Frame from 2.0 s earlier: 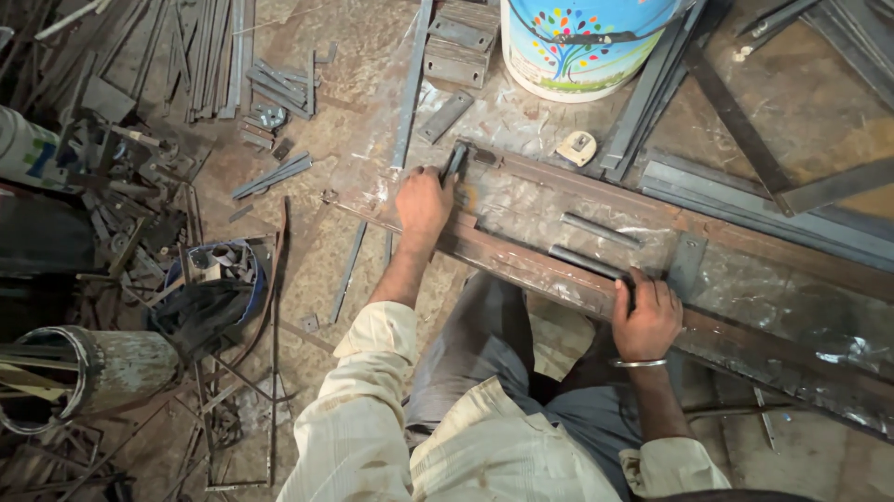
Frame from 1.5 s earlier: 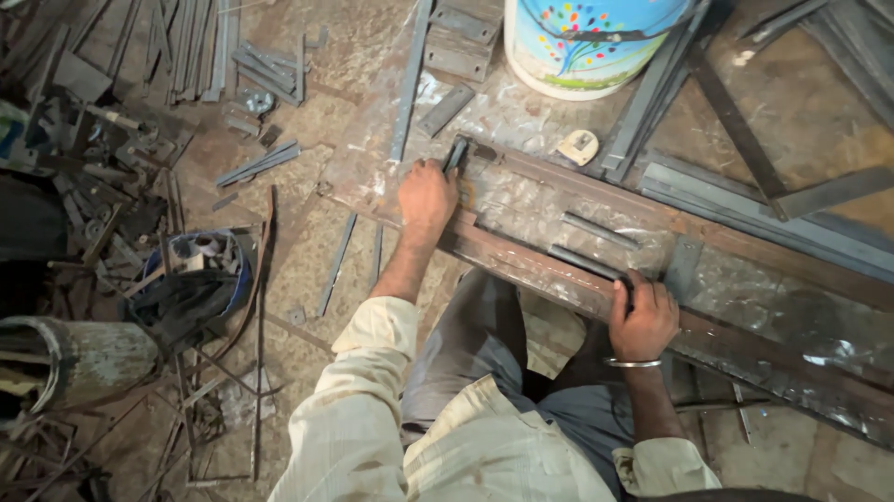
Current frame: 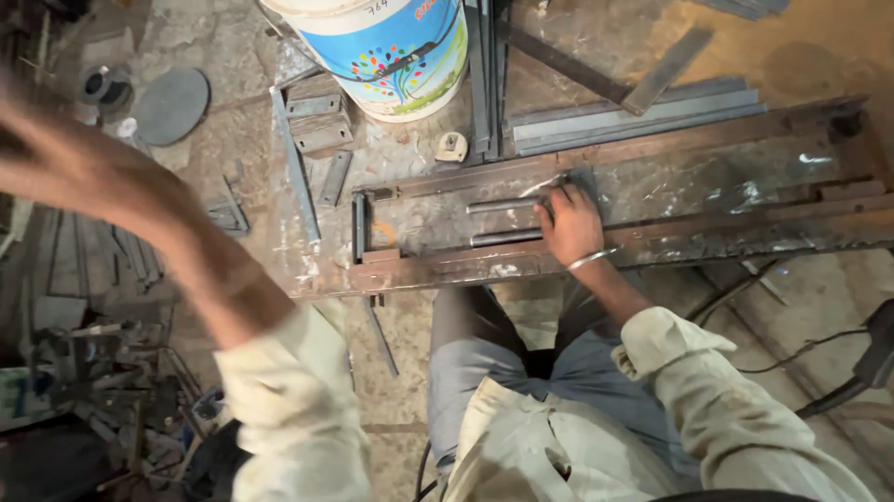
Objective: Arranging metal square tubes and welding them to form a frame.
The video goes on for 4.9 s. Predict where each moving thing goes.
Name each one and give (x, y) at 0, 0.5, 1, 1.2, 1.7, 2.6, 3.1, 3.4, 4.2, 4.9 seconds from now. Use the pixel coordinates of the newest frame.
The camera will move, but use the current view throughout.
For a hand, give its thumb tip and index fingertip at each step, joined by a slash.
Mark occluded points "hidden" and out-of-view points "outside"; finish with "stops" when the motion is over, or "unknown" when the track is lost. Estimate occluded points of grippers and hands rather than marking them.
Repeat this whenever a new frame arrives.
long flat gray steel bar: hidden hidden hidden hidden hidden (613, 105) outside (489, 119) (459, 162) (451, 151)
left hand: (86, 104)/(52, 92) (294, 104)/(277, 86) (464, 165)/(454, 165) (457, 172)/(437, 170) (454, 181)/(440, 174) (451, 189)/(437, 193) (453, 183)/(441, 186) (465, 193)/(449, 187) (420, 161)/(433, 161) (413, 149)/(423, 146)
right hand: (536, 207)/(545, 192) (539, 213)/(548, 198) (564, 166)/(574, 153) (590, 110)/(601, 95) (577, 103)/(587, 81) (575, 110)/(586, 98) outside (504, 126)/(510, 112) (525, 179)/(539, 155) (582, 159)/(597, 141)

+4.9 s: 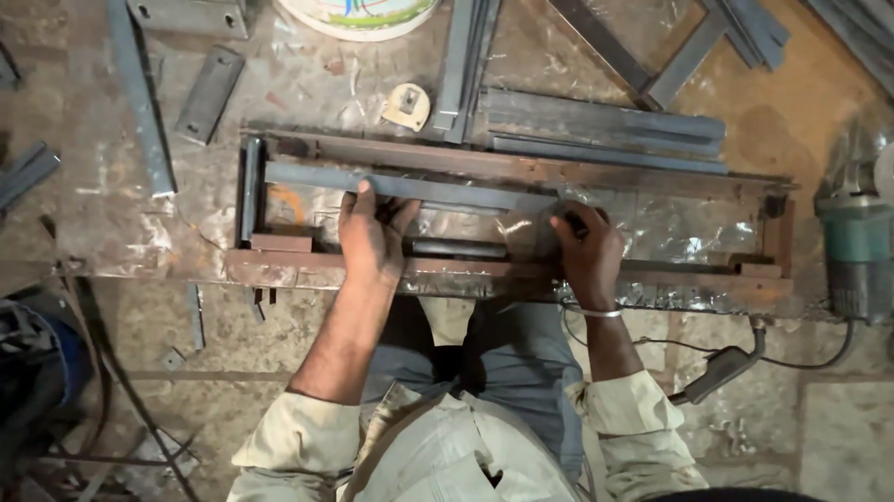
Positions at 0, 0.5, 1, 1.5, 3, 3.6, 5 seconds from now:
long flat gray steel bar: (411, 190) (425, 180) (446, 172) (448, 172) (413, 159) (420, 159) (412, 158)
left hand: (364, 183)/(375, 177) (368, 179)/(379, 174) (385, 168)/(393, 165) (399, 161)/(417, 168) (366, 150)/(377, 158) stops
right hand: (555, 221)/(570, 204) (557, 206)/(570, 190) (567, 199)/(575, 187) (562, 199)/(571, 184) (568, 188)/(569, 175) (561, 195)/(562, 178) (550, 190)/(555, 164)

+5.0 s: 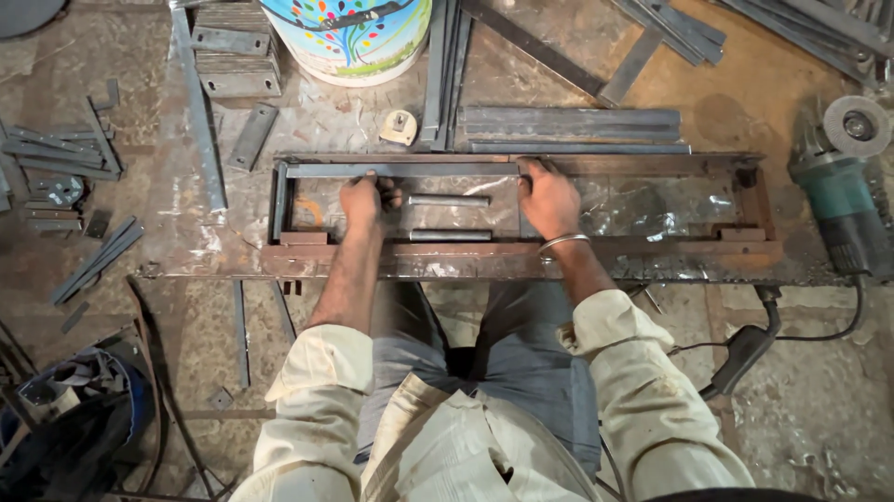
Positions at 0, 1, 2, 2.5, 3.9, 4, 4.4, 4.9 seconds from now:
long flat gray steel bar: (402, 170) (417, 172) (415, 173) (422, 181) (423, 187) (425, 187) (422, 181) (406, 170)
left hand: (370, 170)/(382, 176) (387, 177)/(396, 179) (447, 170)/(422, 162) (460, 191)/(445, 161) (276, 212)/(261, 224) (277, 211)/(262, 224) (286, 213)/(267, 225) (383, 204)/(362, 185)
right hand: (519, 180)/(521, 157) (523, 186)/(535, 174) (528, 181)/(537, 172) (537, 194)/(549, 190) (539, 179)/(545, 172) (537, 178)/(542, 171) (534, 187)/(549, 180) (513, 177)/(530, 166)

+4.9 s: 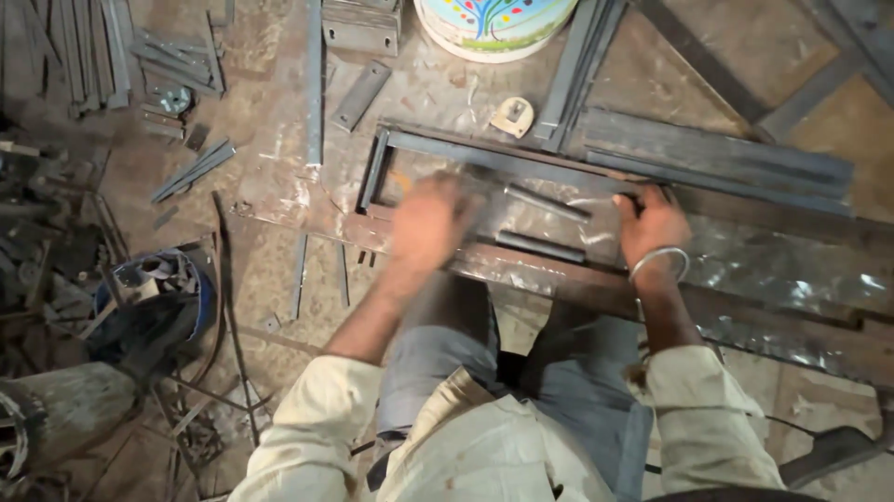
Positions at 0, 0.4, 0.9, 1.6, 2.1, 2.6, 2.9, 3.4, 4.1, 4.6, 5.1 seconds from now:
long flat gray steel bar: (503, 163) (511, 159) (507, 168) (508, 163) (497, 167) (493, 166) (499, 165) (511, 155) (506, 161) (470, 170) (481, 171)
short steel tube: (546, 204) (559, 222) (551, 246) stops
left hand: (474, 203)/(458, 179) (567, 246)/(555, 217) (554, 201)/(544, 181) (538, 180)/(552, 165) (534, 198)/(545, 176) (502, 165)/(530, 159) (516, 163)/(526, 146) (542, 179)/(559, 162) (534, 184)/(547, 167) (506, 193)/(528, 169) (514, 189)/(540, 165)
right hand: (617, 198)/(640, 190) (616, 196)/(639, 190) (609, 199)/(632, 193) (615, 193)/(641, 198) (470, 163)/(482, 128) (420, 165)/(428, 138) (422, 161)/(434, 136) (624, 240)/(657, 215) (650, 229)/(666, 213) unknown

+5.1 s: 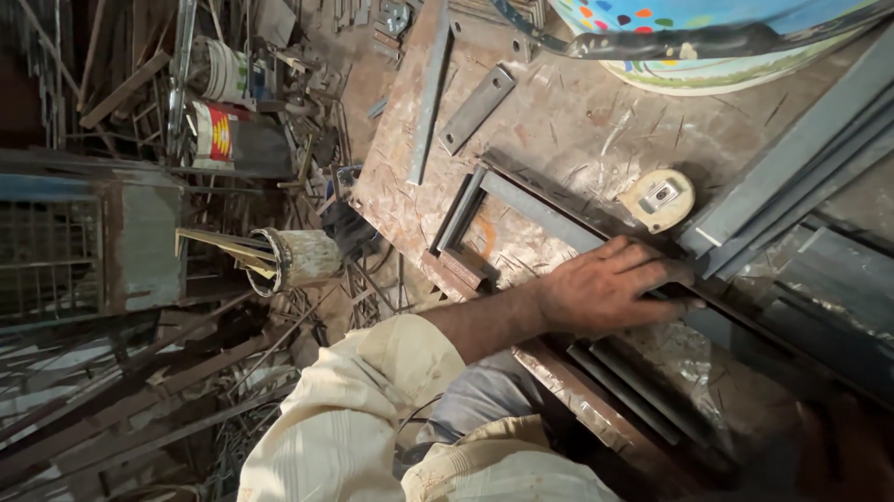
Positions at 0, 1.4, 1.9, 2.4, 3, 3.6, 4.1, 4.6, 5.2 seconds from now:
long flat gray steel bar: (622, 265) (668, 295) (676, 294) (672, 294) (675, 288) (637, 279) (622, 277) (702, 288) (670, 283)
black welding torch: hidden hidden hidden hidden (581, 293) (571, 290) (576, 290) (587, 293) (598, 284)
left hand: (647, 307)/(696, 308) (692, 354)/(721, 343) (695, 351)/(725, 344) (689, 345)/(721, 341) (709, 383)/(734, 378) (653, 384)/(708, 355) (626, 372)/(708, 315) (708, 406)/(783, 318) (691, 394)/(760, 316)

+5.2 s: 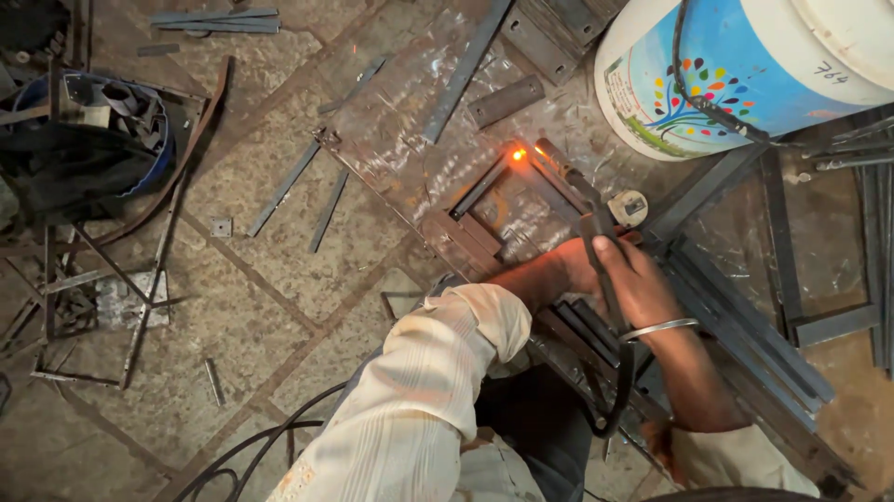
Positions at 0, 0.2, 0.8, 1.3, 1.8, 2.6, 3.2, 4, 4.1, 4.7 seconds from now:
long flat gray steel bar: (581, 227) (575, 225) (577, 207) (582, 220) (592, 219) (594, 217) (606, 217) (590, 212) (590, 213) (597, 218)
black welding torch: (599, 237) (596, 236) (621, 211) (607, 217) (618, 217) (624, 216) (633, 217) stops
left hand: (609, 306)/(643, 244) (605, 295)/(633, 251) (617, 274)/(623, 263) (608, 276)/(622, 262) (611, 283)/(625, 266) (612, 283)/(628, 268) (628, 286)/(642, 272) (607, 275)/(614, 280) (608, 276)/(612, 284) (618, 280)/(624, 278)
right hand: (601, 241)/(587, 254) (597, 240)/(583, 255) (624, 208)/(613, 246) (612, 216)/(612, 259) (623, 218)/(619, 253) (631, 216)/(618, 244) (636, 221)/(629, 261) stops

